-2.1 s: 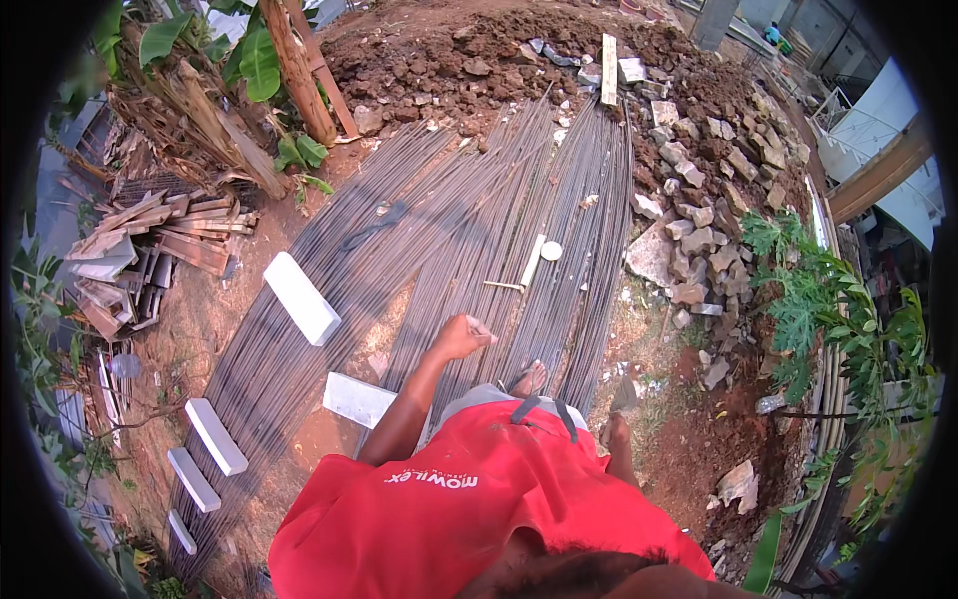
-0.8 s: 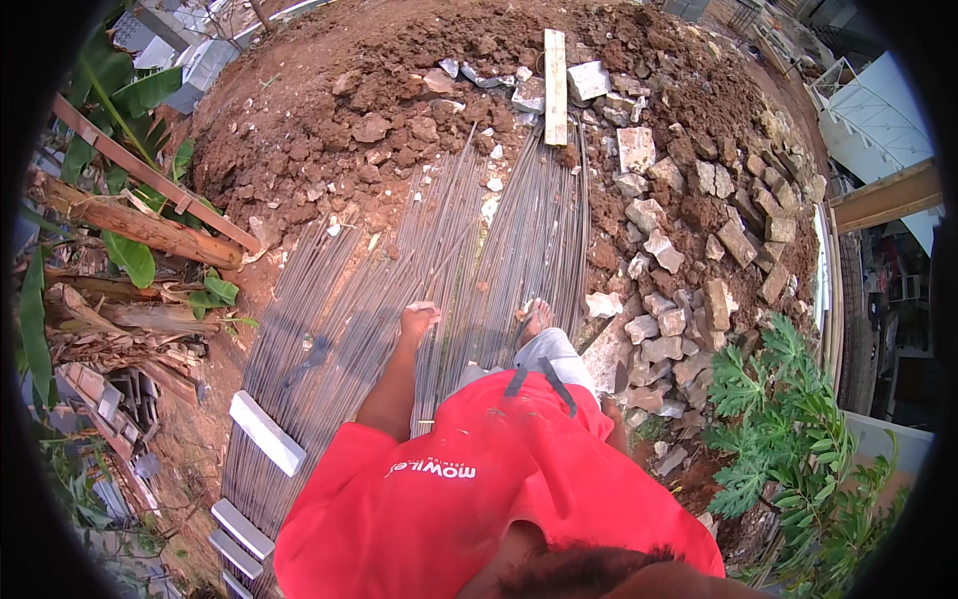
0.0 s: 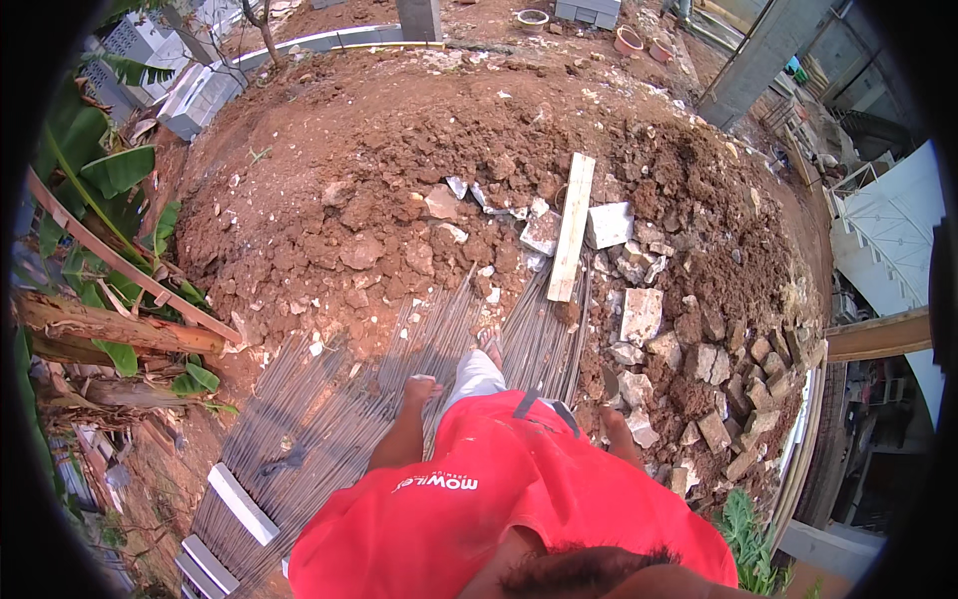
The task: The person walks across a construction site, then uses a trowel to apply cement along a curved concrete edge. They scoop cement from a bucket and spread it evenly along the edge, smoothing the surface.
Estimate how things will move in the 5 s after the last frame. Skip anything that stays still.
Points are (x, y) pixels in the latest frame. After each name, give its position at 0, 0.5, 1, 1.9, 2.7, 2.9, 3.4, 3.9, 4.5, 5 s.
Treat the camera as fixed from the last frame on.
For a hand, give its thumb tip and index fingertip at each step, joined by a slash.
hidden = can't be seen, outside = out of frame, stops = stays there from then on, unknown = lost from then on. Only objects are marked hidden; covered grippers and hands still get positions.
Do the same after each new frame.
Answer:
pointed metal trowel with wooden handle: (606, 392) (600, 325) (609, 233) (652, 136) (686, 89) (690, 112) (707, 76) (704, 109) (724, 121) (743, 150)
left hand: (434, 381)/(436, 379) (457, 235)/(458, 235) (500, 252)/(495, 265) (580, 54)/(574, 55) outside outside (567, 47)/(567, 52) (600, 9)/(594, 12) (620, 42)/(618, 43) (675, 60)/(668, 60)
right hand: (595, 407)/(593, 412) (602, 340)/(601, 346) (603, 241)/(599, 248) (640, 140)/(637, 145) (675, 90)/(673, 96) (680, 113)/(679, 119) (698, 78)/(695, 81) (695, 106)/(690, 109) (713, 114)/(706, 117) (732, 145)/(728, 143)

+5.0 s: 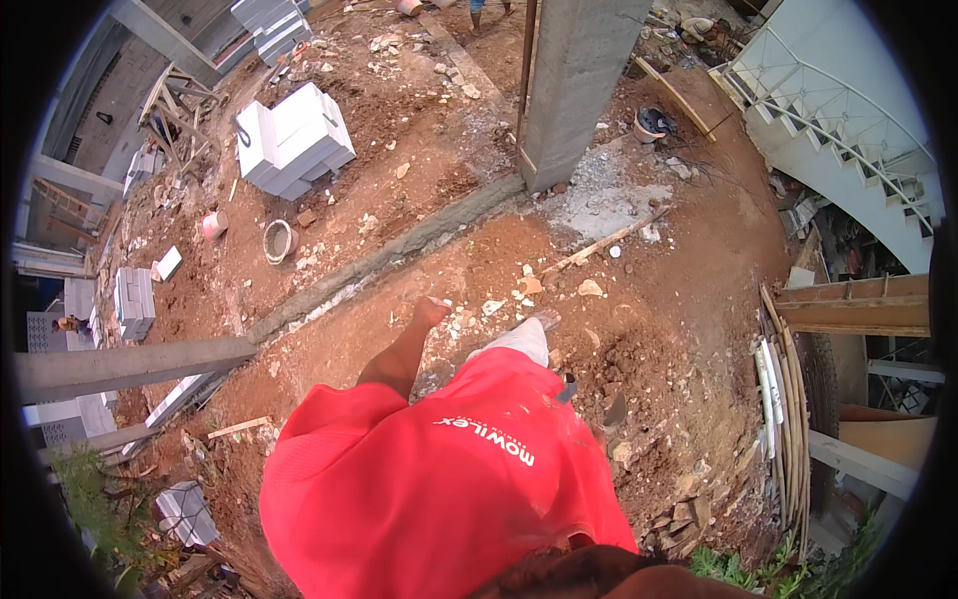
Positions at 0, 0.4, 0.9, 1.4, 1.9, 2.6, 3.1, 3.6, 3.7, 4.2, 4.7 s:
pointed metal trowel with wooden handle: (615, 412) (657, 397) (736, 328) (785, 271) (771, 287) (788, 198) (777, 203) (767, 164) (760, 155) (740, 144) (725, 125)
left hand: (452, 311)/(443, 313) (553, 250)/(550, 251) (587, 214)/(585, 216) (660, 241)/(651, 245) (708, 189)/(703, 191) (700, 239)/(701, 242) (715, 201)/(711, 199) (702, 191)/(700, 195) (696, 209)/(695, 214) (716, 214)/(716, 216) (720, 205)/(720, 211)
right hand: (596, 423)/(588, 427) (635, 405)/(627, 410) (669, 375)/(662, 378) (776, 282)/(771, 286) (766, 285)/(763, 291) (785, 211)/(784, 216) (779, 216)/(780, 222) (774, 179)/(775, 184) (766, 170)/(768, 174) (744, 155)/(746, 159) (728, 135)/(730, 138)

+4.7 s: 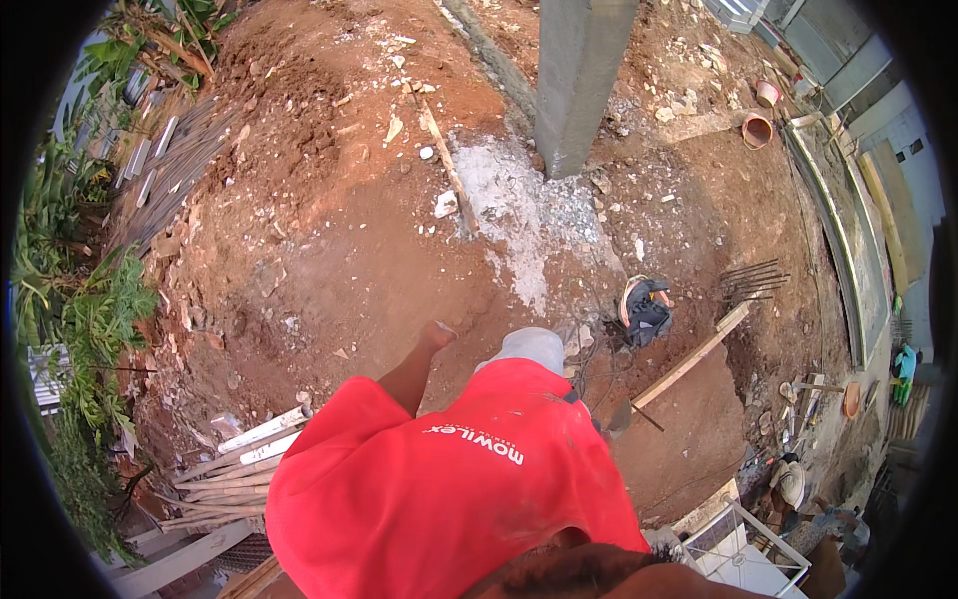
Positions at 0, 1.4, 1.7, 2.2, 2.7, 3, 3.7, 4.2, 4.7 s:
pointed metal trowel with wooden handle: (618, 421) (679, 266) (715, 243) (747, 189) (734, 133) (723, 121) (710, 102) (698, 93) (677, 66)
left hand: (454, 337)/(445, 337) (533, 238)/(532, 246) (605, 163)/(603, 165) (653, 129)/(649, 132) (638, 134)/(630, 139) (641, 175)/(642, 180) (623, 101)/(622, 102) (635, 136)/(635, 140) (673, 21)/(668, 19)
right hand: (600, 424)/(594, 427) (670, 272)/(665, 276) (694, 257)/(691, 261) (736, 200)/(733, 206) (735, 146)/(736, 150) (725, 138)/(726, 140) (710, 116)/(713, 120) (698, 105)/(701, 109) (683, 79)/(686, 82)

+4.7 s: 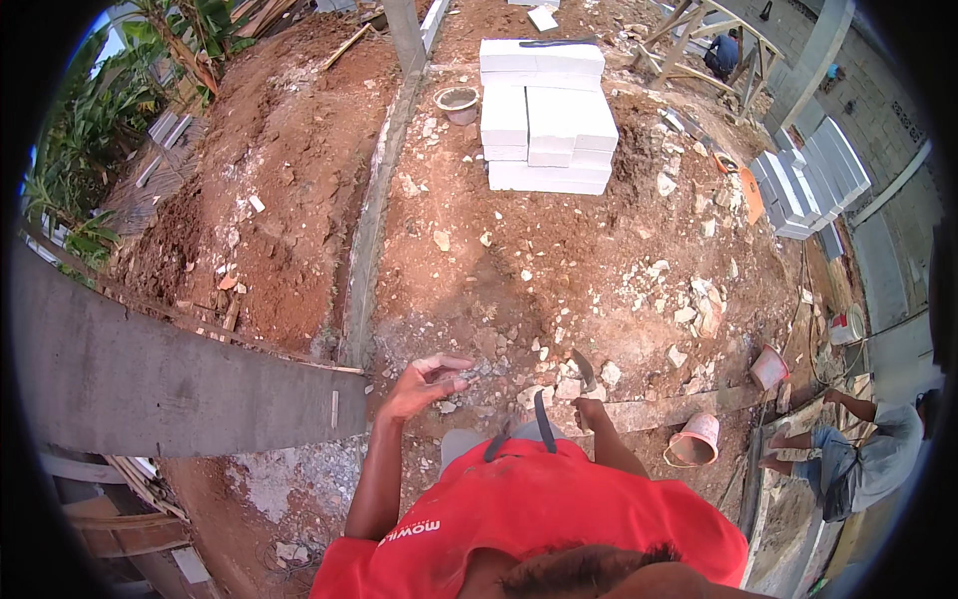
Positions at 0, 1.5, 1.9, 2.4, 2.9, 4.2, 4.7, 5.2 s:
pointed metal trowel with wooden handle: (584, 371) (601, 377) (548, 343) (471, 277) (430, 173) (560, 239) (481, 367) (507, 316)
left hand: (460, 394)/(465, 377) (539, 429)/(544, 421) (462, 385)/(464, 378) (489, 307)/(492, 311) (449, 195)/(451, 201) (406, 160)/(407, 165) (447, 153)/(447, 158) (450, 157)/(451, 166)
right hand: (571, 402)/(574, 408) (592, 410)/(592, 416) (574, 379)/(586, 370) (501, 312)/(508, 302) (449, 210)/(456, 201) (529, 248)/(524, 260) (442, 344)/(449, 348) (467, 297)/(465, 307)

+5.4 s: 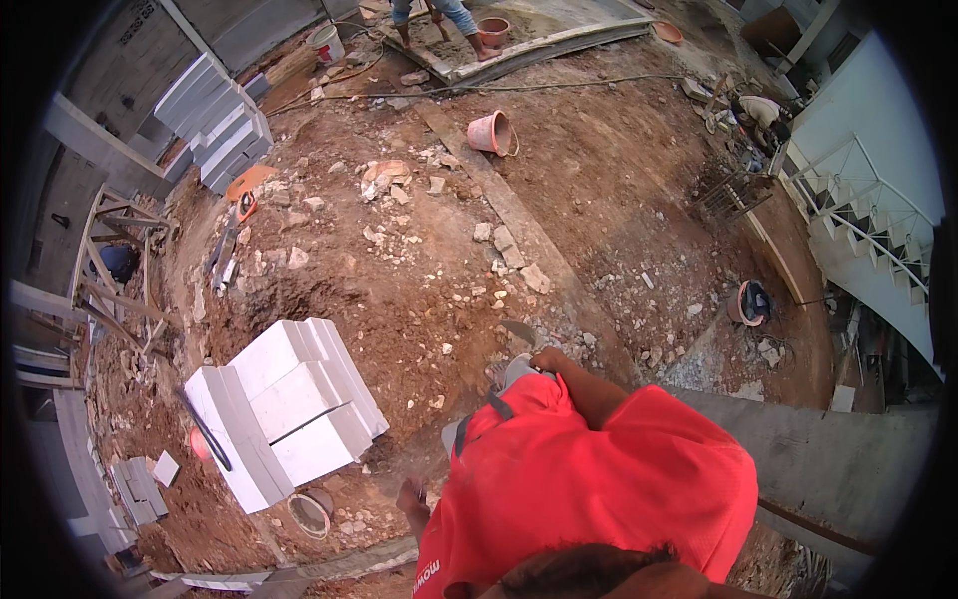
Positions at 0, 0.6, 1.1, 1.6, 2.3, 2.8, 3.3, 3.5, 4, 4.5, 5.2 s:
pointed metal trowel with wooden handle: (521, 332) (518, 317) (497, 339) (492, 353) (471, 359) (468, 354) (435, 355) (433, 358) (377, 422) (344, 487) (233, 499)
left hand: (407, 475)/(412, 473) (404, 475)/(406, 481) (413, 500)/(419, 500) (416, 519)/(420, 516) (466, 537)/(470, 534) (468, 523)/(469, 523) (498, 517)/(502, 515) (493, 522)/(498, 518) (516, 531)/(514, 525) (513, 500)/(517, 497) (355, 587)/(366, 586)
right hand: (534, 362)/(538, 364) (529, 355)/(530, 353) (514, 373)/(521, 373) (509, 385)/(517, 381) (503, 383)/(513, 377) (495, 370)/(500, 367) (468, 362)/(474, 361) (463, 366)/(467, 361) (408, 419)/(410, 407) (359, 476)/(358, 467) (256, 503)/(251, 490)

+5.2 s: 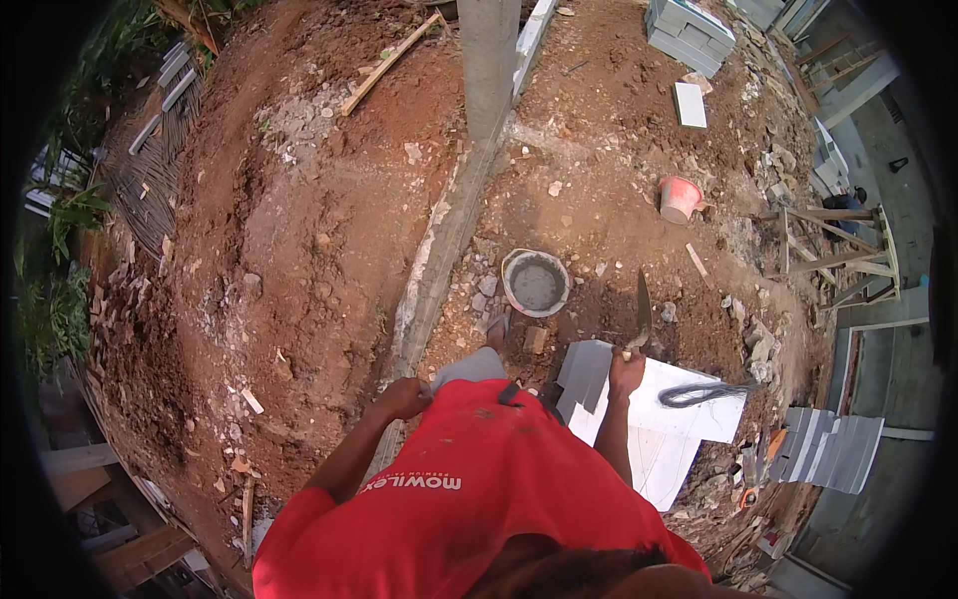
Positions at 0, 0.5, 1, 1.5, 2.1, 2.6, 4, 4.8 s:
pointed metal trowel with wooden handle: (642, 310) (655, 359) (652, 258) (644, 141) (654, 134) (610, 50) (536, 25) (534, 29)
left hand: (432, 400)/(423, 402) (564, 143)/(563, 146) (442, 275)/(438, 282) (555, 145)/(555, 149) (526, 148)/(514, 160) outside outside outside
right hand: (613, 349)/(626, 350) (622, 371)/(630, 384) (633, 277)/(636, 284) (644, 160)/(646, 165) (656, 141)/(657, 146) (615, 58)/(615, 60) (547, 27)/(549, 32) (547, 29)/(548, 35)

